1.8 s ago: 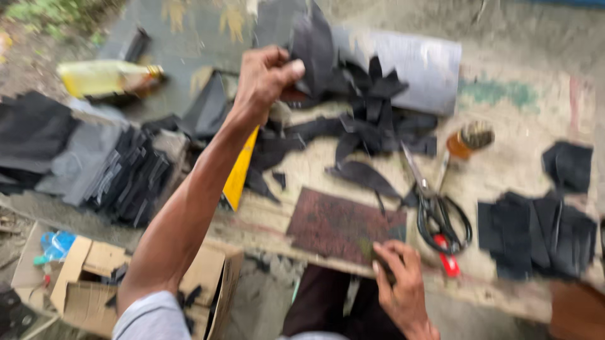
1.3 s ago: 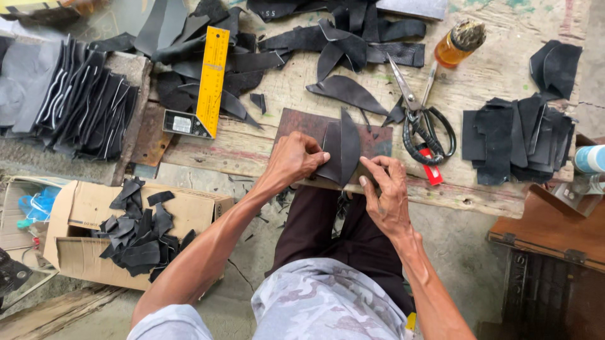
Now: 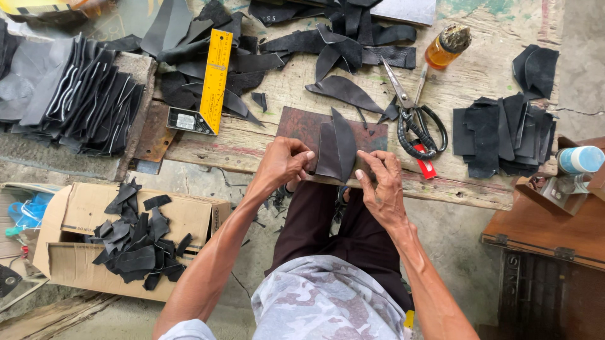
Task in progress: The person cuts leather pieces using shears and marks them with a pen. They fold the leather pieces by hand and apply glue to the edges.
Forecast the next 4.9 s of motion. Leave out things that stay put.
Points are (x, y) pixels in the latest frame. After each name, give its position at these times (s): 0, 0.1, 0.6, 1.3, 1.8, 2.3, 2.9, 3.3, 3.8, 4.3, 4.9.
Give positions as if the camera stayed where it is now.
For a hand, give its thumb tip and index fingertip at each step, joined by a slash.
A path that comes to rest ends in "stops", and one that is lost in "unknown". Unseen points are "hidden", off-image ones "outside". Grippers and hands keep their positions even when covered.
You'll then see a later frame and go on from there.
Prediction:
layered black leather piece with curved overlay: (337, 148) (336, 149) (337, 149) (340, 147) (338, 144) (339, 141) (315, 165) (318, 172) (336, 143) stops
black-handled metal shears: (409, 111) (409, 111) (409, 111) (413, 111) (410, 110) (452, 147) (368, 212) (358, 212) (431, 105) (420, 106) (417, 113)
left hand: (314, 153)/(312, 158) (316, 154)/(311, 159) (320, 157)/(314, 157) (334, 145)/(312, 131) (343, 150)/(315, 136) (343, 147)/(322, 129) (313, 169)/(323, 148) (315, 178)/(328, 154) (330, 145)/(319, 135) (334, 151)/(317, 118) outside
right hand: (357, 173)/(359, 154) (357, 174)/(360, 154) (353, 177)/(357, 153) (425, 144)/(431, 123) (425, 143)/(432, 119) (436, 213)/(422, 172) (344, 242)/(360, 234) (330, 238)/(349, 228) (411, 132)/(453, 114) (415, 129)/(431, 110) (346, 163)/(348, 143)

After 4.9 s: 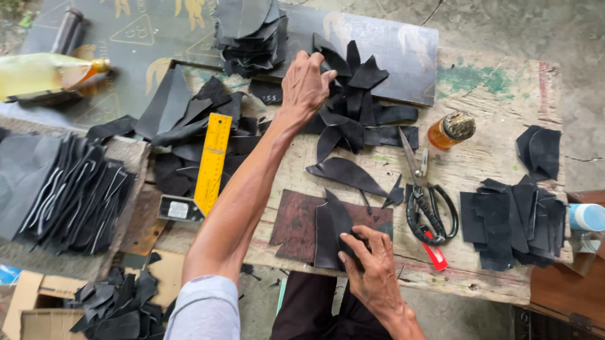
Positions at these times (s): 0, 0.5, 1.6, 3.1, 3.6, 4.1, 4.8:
small curved black leather template piece: (369, 75) (377, 69) (338, 206) (337, 207) (332, 208) stops
left hand: (333, 70)/(321, 61) (368, 86)/(363, 84) (329, 200)/(334, 190) (316, 204)/(320, 195) (312, 211)/(309, 199) (307, 211)/(312, 200) (312, 212)/(312, 203)
right hand: (343, 254)/(345, 234) (342, 248)/(342, 227) (342, 252)/(341, 231) (341, 255)/(342, 221) (340, 256)/(339, 220) (339, 255)/(348, 217) (340, 256)/(342, 217)

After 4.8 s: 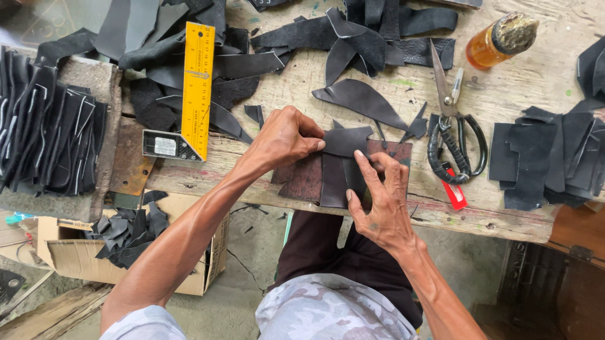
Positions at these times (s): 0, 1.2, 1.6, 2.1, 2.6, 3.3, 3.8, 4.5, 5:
small curved black leather template piece: (346, 141) (344, 141) (343, 142) (345, 142) (343, 142) (342, 141) (343, 141) (346, 138) (361, 135)
left hand: (321, 144)/(321, 131) (315, 143)/(315, 132) (315, 143)/(316, 131) (317, 140)/(318, 132) (316, 139)/(318, 132) (300, 120)/(308, 112) (315, 153)/(328, 125) (335, 152)/(335, 136) (356, 141)/(355, 130)
right hand: (351, 195)/(358, 153) (350, 195)/(358, 154) (349, 196)/(357, 154) (348, 193)/(370, 152) (349, 193)/(365, 156) (352, 194)/(359, 149) (350, 193)/(357, 149) (361, 161)/(344, 148) (367, 161)/(355, 146)

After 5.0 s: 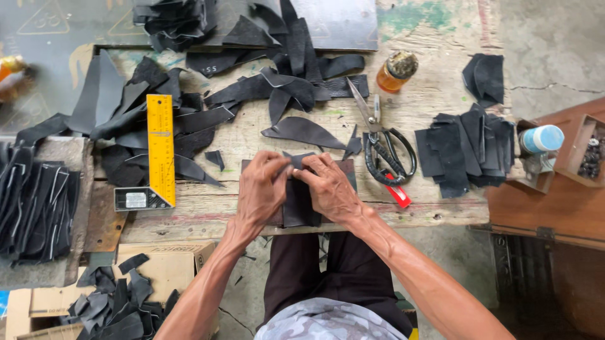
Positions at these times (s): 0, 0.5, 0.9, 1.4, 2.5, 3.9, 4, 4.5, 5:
layered black leather piece with curved overlay: (300, 205) (303, 206) (305, 206) (291, 195) (281, 191) stops
small curved black leather template piece: (298, 161) (282, 167) (277, 166) (282, 165) (282, 165) (293, 161) (293, 161) (292, 163) (280, 164)
white marking pen: (377, 110) (365, 94) (355, 80) (314, 49) (253, 162) (268, 161) (270, 162) (265, 159) (228, 145)
left hand: (292, 165)/(290, 158) (387, 90)/(384, 89) (387, 95)/(387, 93) (316, 63)/(316, 63) (266, 167)/(261, 170) (278, 162)/(275, 162) (278, 161)/(277, 163) (275, 158)/(271, 159) (233, 149)/(228, 153)
right hand: (311, 182)/(297, 171) (306, 187)/(302, 163) (311, 174)/(308, 158) (311, 173)/(296, 172) (302, 180)/(291, 171) (309, 176)/(284, 171) (310, 175)/(281, 172) (311, 174)/(285, 171) (312, 172)/(285, 168)

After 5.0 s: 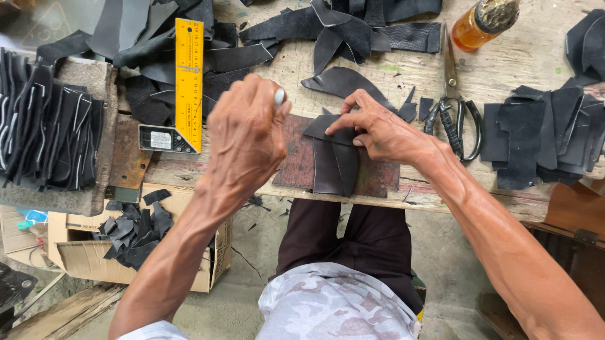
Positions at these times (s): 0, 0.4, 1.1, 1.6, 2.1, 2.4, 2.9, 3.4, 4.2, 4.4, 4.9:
layered black leather piece with curved overlay: (336, 168) (336, 168) (321, 185) (300, 230) (297, 226) (297, 223) (297, 226) (302, 225) stops
black-handled metal shears: (452, 96) (452, 96) (454, 102) (424, 262) (349, 242) (345, 240) (350, 239) (353, 239) stops
small curved black leather template piece: (329, 129) (354, 111) (388, 59) stops
white marking pen: (279, 98) (273, 119) (243, 109) stops
left hand: (282, 102)/(274, 106) (248, 123)/(255, 109) (332, 170)/(313, 144) (318, 196)/(326, 174) (317, 196)/(325, 171) (317, 195)/(325, 170) (319, 195)/(321, 164) (325, 192)/(327, 176) (329, 192)/(329, 175) (328, 190)/(331, 168) (329, 192)/(333, 169)
right hand: (361, 144)/(331, 133) (373, 114)/(364, 99) (456, 146)/(476, 120) (399, 283)/(402, 269) (329, 260)/(352, 256) (328, 254)/(348, 253) (338, 249)/(350, 254) (347, 256)/(354, 256) (350, 253)/(356, 260) (351, 251)/(356, 259) (351, 251)/(360, 262)

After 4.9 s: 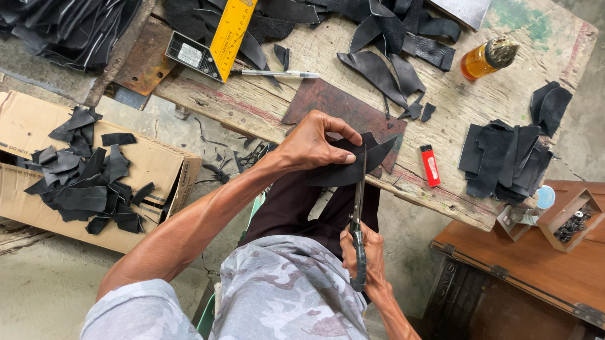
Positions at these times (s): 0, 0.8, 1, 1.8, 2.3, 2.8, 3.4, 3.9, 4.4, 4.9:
layered black leather piece with curved overlay: (348, 165) (347, 176) (347, 177) (344, 179) (343, 178) (353, 128) (352, 129) (355, 137) (369, 145) (368, 144)
black-handled metal shears: (357, 218) (359, 210) (359, 211) (356, 216) (403, 220) (472, 125) (479, 109) stops
pointed black leather offcut: hidden hidden hidden hidden (375, 164) (375, 164) (375, 164) (356, 192) (333, 201) hidden
left hand: (352, 160)/(359, 142) (354, 170)/(360, 150) (355, 173)/(363, 152) (353, 175)/(362, 153) (353, 164)/(357, 149) (346, 113)/(347, 101) (342, 120)/(345, 104) (343, 133)/(349, 109) (350, 156)/(366, 119) (343, 114)/(344, 97)
right hand: (343, 232)/(349, 244) (337, 221)/(345, 232) (342, 222)/(347, 233) (340, 223)/(345, 241) (375, 214)/(384, 237) (456, 139)/(475, 135) (420, 145)/(427, 138) (360, 201)/(369, 195) (344, 208)/(344, 188) (358, 170)/(367, 150)

